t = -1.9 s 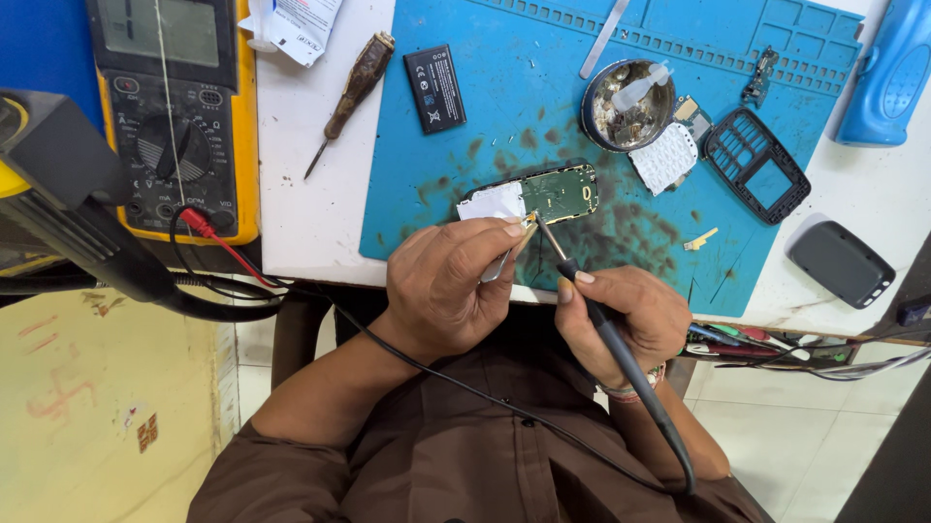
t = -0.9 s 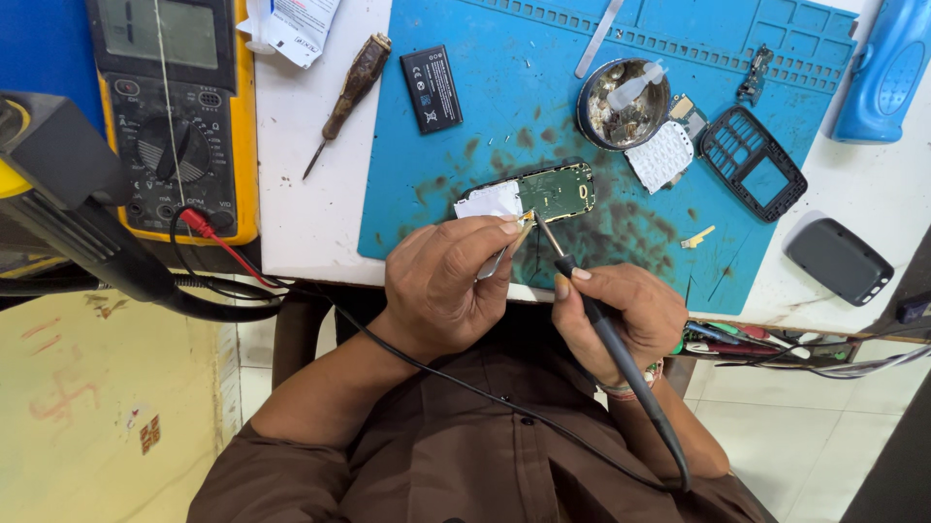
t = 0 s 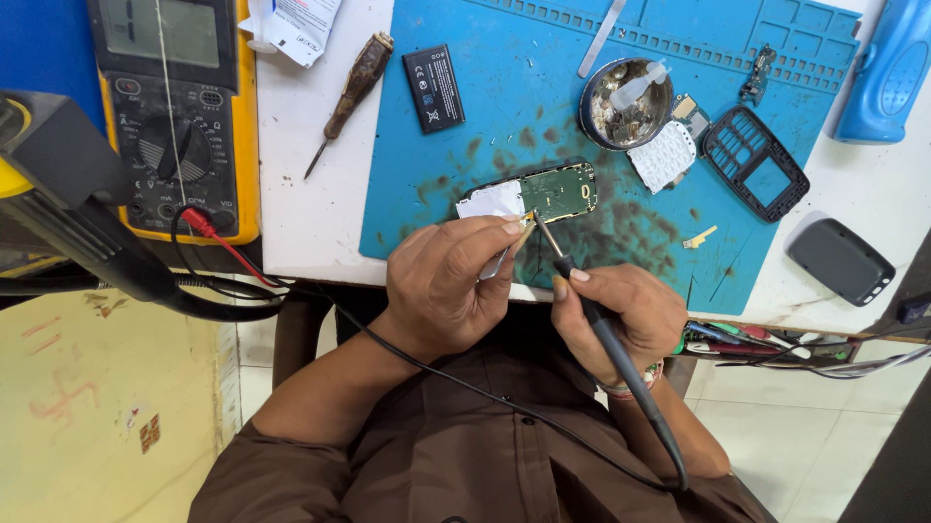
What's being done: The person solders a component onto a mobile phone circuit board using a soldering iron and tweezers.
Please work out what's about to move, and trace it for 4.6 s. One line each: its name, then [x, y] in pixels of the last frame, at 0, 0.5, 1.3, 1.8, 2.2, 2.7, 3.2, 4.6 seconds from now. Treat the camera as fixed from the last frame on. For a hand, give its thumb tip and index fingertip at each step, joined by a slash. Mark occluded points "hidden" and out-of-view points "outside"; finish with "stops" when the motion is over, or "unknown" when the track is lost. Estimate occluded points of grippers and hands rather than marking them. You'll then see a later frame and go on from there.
soldering iron with dark grey handle: [602, 328] [602, 330] [604, 330] [606, 329] [611, 328] [628, 317] [633, 314] [616, 319]
right hand: [562, 281]/[577, 276] [563, 283]/[578, 278] [563, 282]/[581, 280] [567, 282]/[585, 279] [571, 283]/[587, 278] [581, 275]/[597, 272] [585, 272]/[600, 267] [574, 275]/[590, 269]

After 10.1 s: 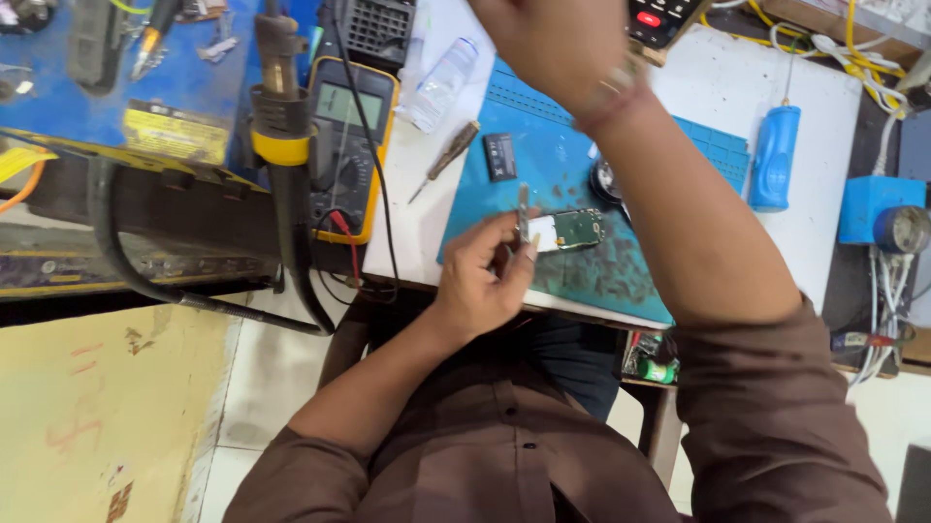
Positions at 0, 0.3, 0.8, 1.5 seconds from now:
metal tweezers: [524, 218] [544, 150] [568, 174] [568, 174]
left hand: [530, 247]/[533, 211] [543, 189]/[538, 147] [541, 268]/[530, 220] [594, 262]/[587, 215]

